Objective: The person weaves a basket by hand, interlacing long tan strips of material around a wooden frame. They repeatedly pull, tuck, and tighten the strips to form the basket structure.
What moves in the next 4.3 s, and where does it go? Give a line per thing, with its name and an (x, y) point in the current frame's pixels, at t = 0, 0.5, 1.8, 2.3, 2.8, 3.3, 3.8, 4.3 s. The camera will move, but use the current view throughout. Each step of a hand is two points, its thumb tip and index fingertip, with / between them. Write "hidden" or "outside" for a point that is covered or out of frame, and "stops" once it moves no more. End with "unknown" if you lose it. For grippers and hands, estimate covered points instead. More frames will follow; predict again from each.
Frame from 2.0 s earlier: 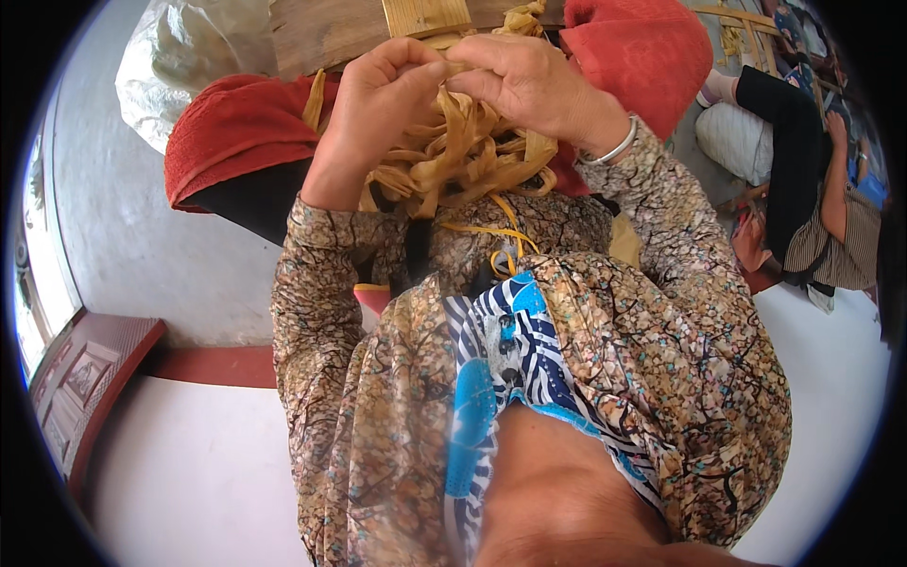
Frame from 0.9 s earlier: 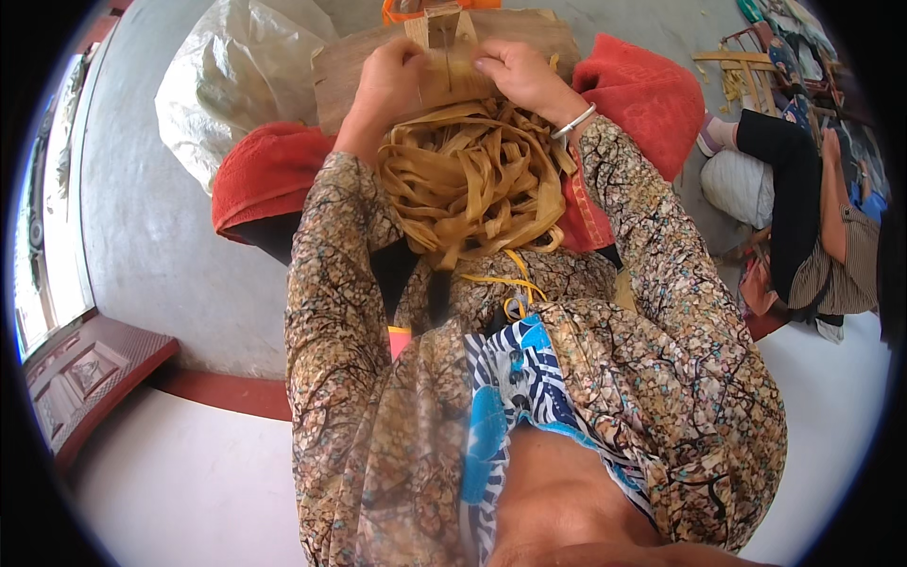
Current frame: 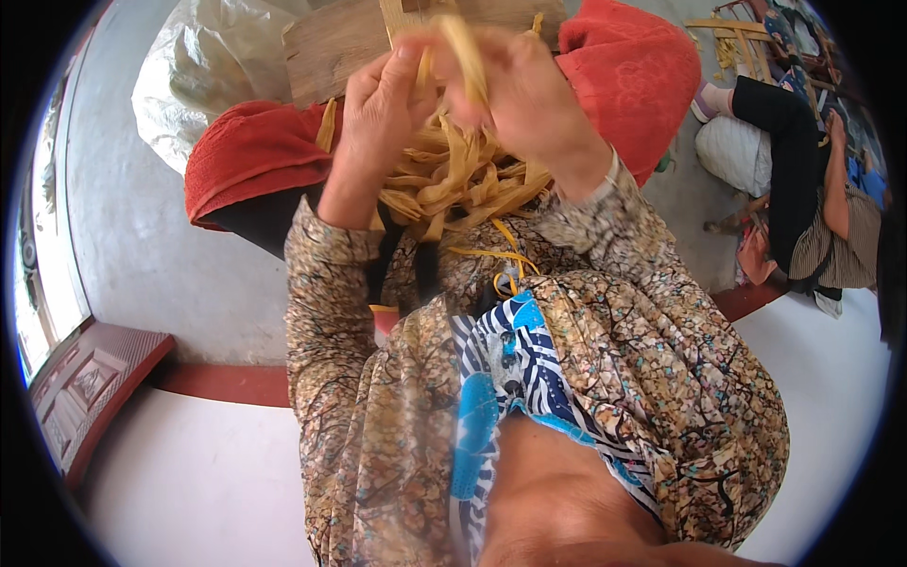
knotted tan strip: (456, 51) (452, 73) (438, 85) (450, 65) (430, 25) (452, 28) (441, 73) (460, 44)
left hand: (402, 40)/(430, 80) (426, 102)/(434, 81) (442, 112)/(438, 113) (422, 69)/(432, 85) (396, 26)/(396, 31) (449, 26)/(454, 34) (433, 35)/(420, 48) (471, 68)/(479, 63)
right hand: (431, 58)/(396, 46) (444, 76)/(448, 76) (453, 108)/(443, 90) (481, 66)/(472, 68) (456, 28)/(455, 25) outside/(459, 8) (437, 88)/(451, 93) (460, 53)/(452, 39)

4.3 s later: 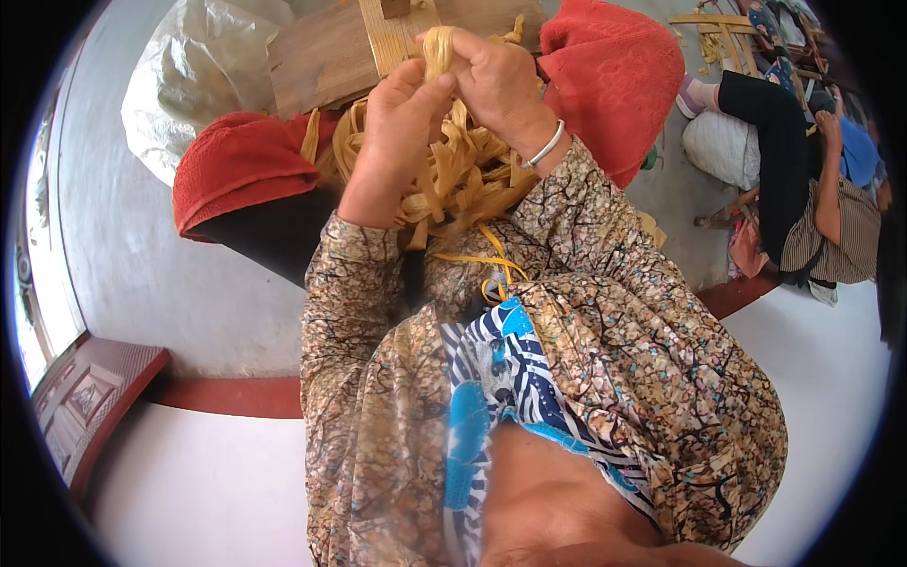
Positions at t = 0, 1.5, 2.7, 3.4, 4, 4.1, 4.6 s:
knotted tan strip: (438, 50) (466, 102) (444, 108) (360, 101) (342, 99) (391, 130) (411, 115)
left hand: (449, 72)/(457, 68) (468, 113)/(465, 86) (437, 126)/(434, 121) (349, 131)/(374, 142) (366, 129)/(379, 125) (378, 143)/(386, 130) (406, 126)/(395, 116)
right hand: (438, 59)/(430, 44) (461, 105)/(440, 98) (459, 115)/(456, 99) (442, 105)/(424, 63) (398, 161)/(387, 150) (406, 159)/(394, 152) (423, 92)/(425, 88)

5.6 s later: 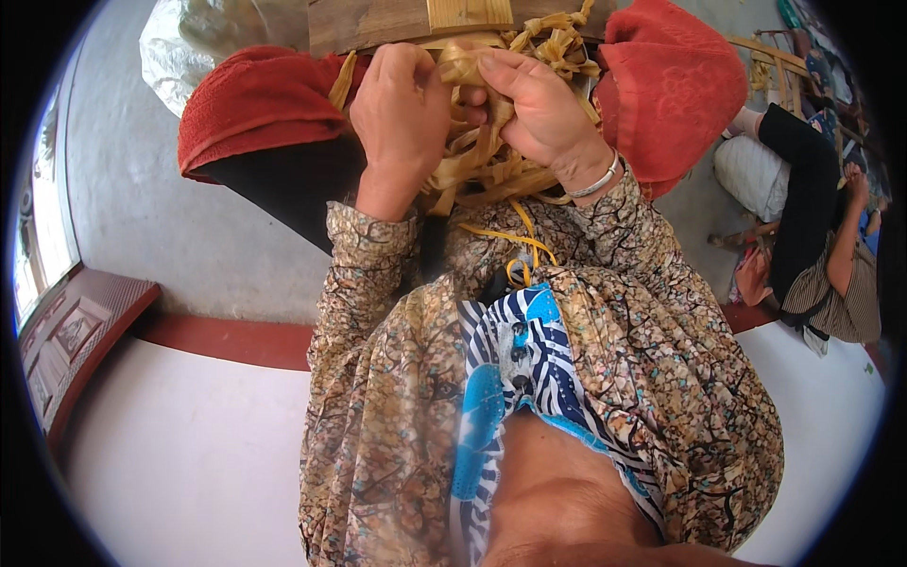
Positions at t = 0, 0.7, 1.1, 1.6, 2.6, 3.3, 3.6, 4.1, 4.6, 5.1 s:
knotted tan strip: (459, 65) (470, 87) (475, 100) (492, 99) outside (554, 33) (497, 37) (532, 55) (540, 78) (512, 69)
knotted tan strip: hidden hidden hidden hidden hidden (470, 12) (396, 57) (481, 89) (487, 104) (474, 103)
left hand: (435, 73)/(429, 59) (416, 80)/(419, 97) (439, 105)/(445, 127) (478, 106)/(471, 99) outside (443, 20)/(454, 9) (388, 53)/(390, 38) (469, 81)/(480, 63) (481, 100)/(491, 84) (466, 95)/(473, 78)
right hand: (480, 59)/(454, 54) (517, 79)/(501, 68) (511, 96)/(508, 85) (511, 112)/(510, 101) outside (570, 17)/(544, 11) (508, 29)/(497, 25) (547, 53)/(535, 48) (552, 77)/(544, 71) (526, 64)/(520, 64)

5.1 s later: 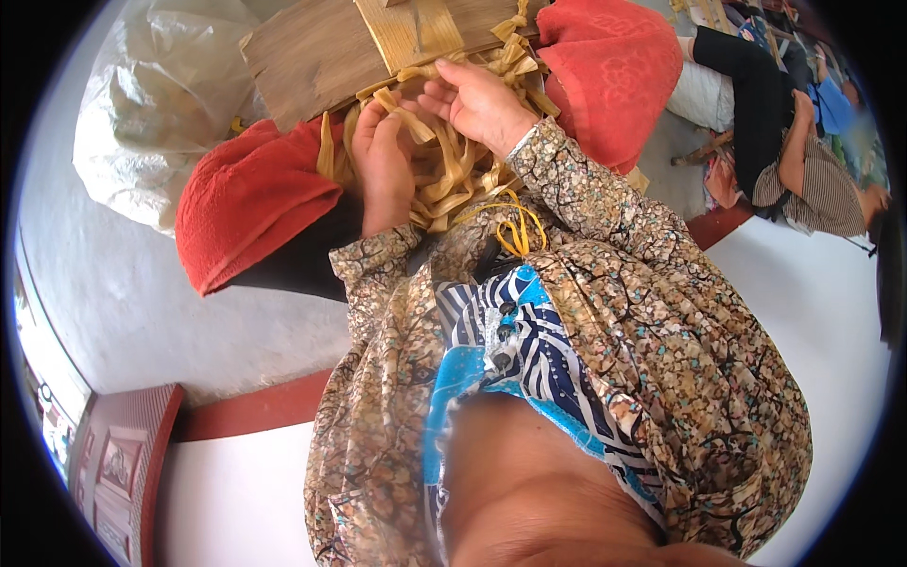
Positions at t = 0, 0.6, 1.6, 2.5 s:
knotted tan strip: (429, 71) (486, 62) hidden hidden
bundle of tan strips: (445, 163) (445, 163) (411, 149) (397, 155)
left hand: (393, 111)/(395, 92) (484, 92)/(468, 60) (416, 192)/(426, 179) (392, 178)/(388, 172)
right hand: (441, 61)/(435, 64) (503, 76)/(499, 64) (438, 106)/(444, 74) (477, 174)/(475, 163)

